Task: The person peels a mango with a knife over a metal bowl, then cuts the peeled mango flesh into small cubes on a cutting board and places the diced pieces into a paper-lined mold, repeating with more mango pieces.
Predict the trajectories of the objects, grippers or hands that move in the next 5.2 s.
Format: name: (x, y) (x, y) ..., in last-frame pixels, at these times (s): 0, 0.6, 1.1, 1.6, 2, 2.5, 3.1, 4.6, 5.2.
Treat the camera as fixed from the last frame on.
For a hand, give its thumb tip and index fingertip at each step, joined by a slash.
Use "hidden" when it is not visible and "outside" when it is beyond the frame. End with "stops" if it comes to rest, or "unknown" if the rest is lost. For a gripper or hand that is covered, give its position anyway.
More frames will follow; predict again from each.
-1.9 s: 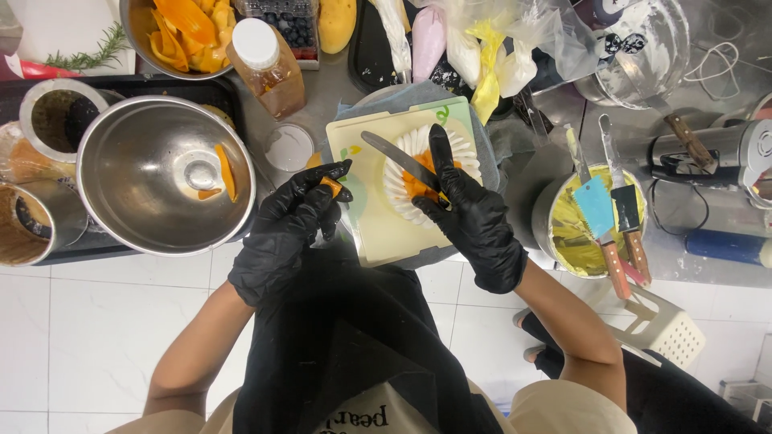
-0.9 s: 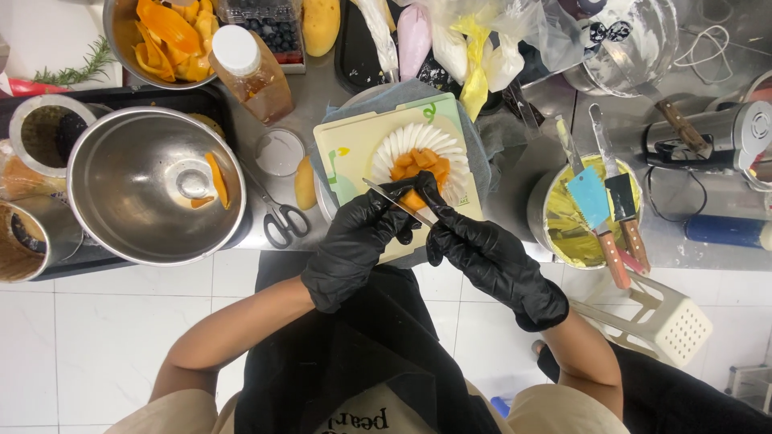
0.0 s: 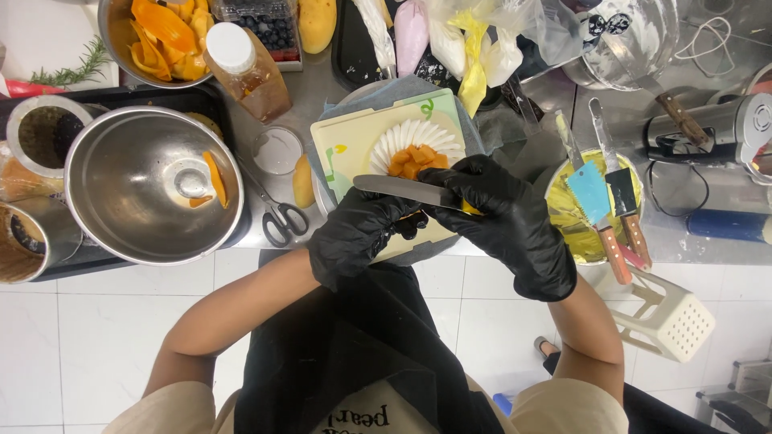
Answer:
yellow-handled knife: (437, 197) (441, 182) (419, 191) (464, 168) (414, 216) (425, 213) (415, 195) (430, 272) (422, 212)
small piece of mango flesh: hidden hidden (338, 184) (340, 184) (409, 193) (421, 198) (409, 218) (372, 257) (393, 218)
left hand: (411, 196)/(420, 194) (345, 170)/(362, 151) (322, 184)/(334, 159) (330, 193)/(342, 160) (393, 205)/(409, 177) (403, 203)/(417, 181) (408, 195)/(425, 191) (375, 248)/(399, 241) (386, 194)/(405, 197)
right hand: (435, 212)/(428, 173) (437, 202)/(445, 178) (426, 202)/(430, 184) (459, 184)/(464, 169) (447, 240)/(437, 205) (442, 236)/(436, 192) (437, 216)/(429, 176) (449, 183)/(438, 162) (427, 245)/(419, 175)

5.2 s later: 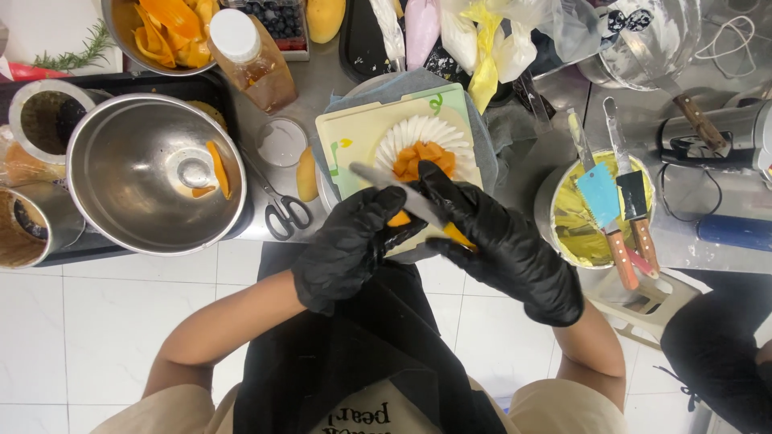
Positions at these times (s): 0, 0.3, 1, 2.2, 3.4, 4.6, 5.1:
yellow-handled knife: (428, 213) (468, 186) (422, 157) (420, 112) (526, 111) (531, 233) (516, 321)
mango-topped cream cake on square board: (408, 163) (408, 163) (408, 163) (408, 163) (408, 163) (431, 160) (441, 176)
round cake turntable: (402, 163) (402, 163) (402, 163) (402, 163) (402, 163) (421, 166) (424, 182)
small piece of mango flesh: (398, 218) (419, 188) hidden hidden hidden hidden hidden
grey wiping cloth: (511, 128) (511, 128) (511, 128) (511, 128) (511, 128) (511, 128) (485, 320)
left hand: (392, 194)/(411, 197) (411, 171)/(430, 149) (343, 130)/(344, 84) (257, 138)/(247, 100) (250, 155)/(244, 123) (335, 252)/(331, 229) (457, 304)/(459, 278)
right hand: (432, 247)/(427, 176) (450, 203)/(453, 158) (423, 174)/(416, 141) (421, 155)/(430, 89) (480, 143)/(511, 77) (521, 221)/(519, 215) (508, 298)/(492, 307)

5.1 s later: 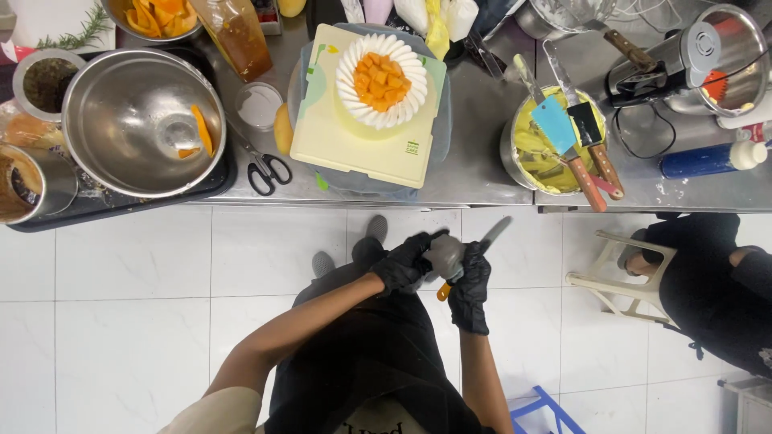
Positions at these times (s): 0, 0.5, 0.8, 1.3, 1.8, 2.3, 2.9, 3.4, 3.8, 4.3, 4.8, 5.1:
yellow-handled knife: (475, 257) (456, 170) (451, 113) (451, 113) (451, 113) (451, 113) (451, 113) (451, 113) (451, 113) (451, 113) hidden hidden
mango-topped cream cake on square board: (375, 96) (375, 96) (375, 96) (375, 96) (379, 101) (358, 108) (351, 112) (365, 111) stops
round cake turntable: (368, 113) (368, 113) (368, 113) (368, 113) (372, 120) (357, 126) (349, 126) (363, 123) stops
grey wiping cloth: (444, 256) (449, 213) (455, 203) (475, 210) (446, 126) (420, 166) (366, 193) (431, 221) (434, 232) (494, 110) hidden hidden
black-handled scissors: (259, 163) (259, 163) (259, 163) (259, 163) (259, 163) (259, 163) (259, 163) (259, 163) (259, 163) (259, 163) (245, 176) (254, 170)
long rosemary sprig: (72, 37) (72, 37) (72, 37) (72, 37) (72, 37) (72, 37) (72, 37) (72, 37) (72, 37) (72, 37) (112, 42) (127, 38)
left hand: (431, 265)/(431, 240) (449, 225)/(427, 245) (447, 224)/(438, 221) (407, 238)/(416, 220) (337, 186)/(345, 180) (364, 235)/(373, 219) (341, 217)/(347, 212) (396, 240)/(407, 226) (422, 237)/(425, 233) (290, 216)/(300, 186) (110, 53)/(90, 43) (114, 50)/(106, 43)
right hand: (474, 248)/(461, 259) (445, 178)/(457, 157) (451, 210)/(444, 178) (486, 190)/(465, 188) (444, 143)/(441, 121) (416, 175)/(417, 158) (356, 207)/(357, 186) (434, 212)/(440, 208) (437, 235)/(435, 215) (458, 207)/(459, 183) (266, 190)/(269, 165) (273, 185)/(282, 156)

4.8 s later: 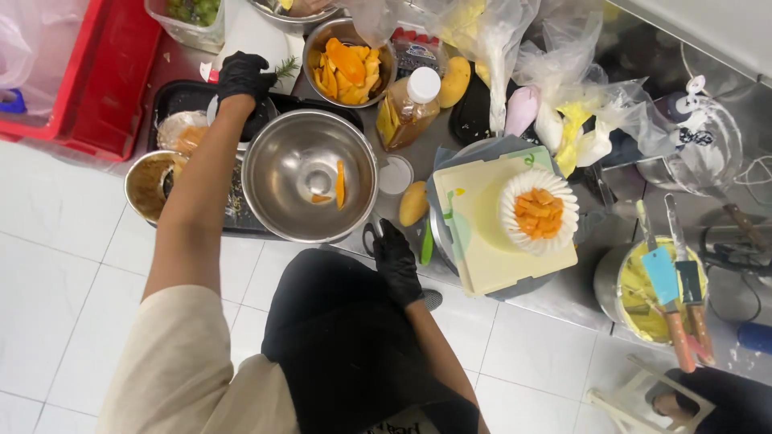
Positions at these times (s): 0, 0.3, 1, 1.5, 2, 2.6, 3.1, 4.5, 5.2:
black-handled scissors: (375, 231) (369, 219) (365, 265) (394, 291) (396, 293) (392, 285) (387, 276) (372, 245) hidden
long rosemary sprig: (282, 70) (283, 62) (311, 164) (361, 218) (367, 223) (346, 227) (364, 205) (274, 85) (274, 85)
left hand: (277, 77)/(263, 64) (269, 68)/(263, 60) (305, 181)/(306, 162) (354, 233)/(359, 216) (359, 237)/(363, 223) (366, 237)/(369, 232) (359, 216)/(362, 210) (344, 132)/(342, 90) (413, 285)/(423, 278)
right hand: (375, 241)/(383, 219) (369, 231)/(387, 209) (374, 307)/(370, 278) (400, 325)/(396, 324) (396, 338)/(395, 319) (392, 316)/(388, 306) (387, 306)/(386, 283) (373, 225)/(370, 211) (448, 286)/(474, 260)

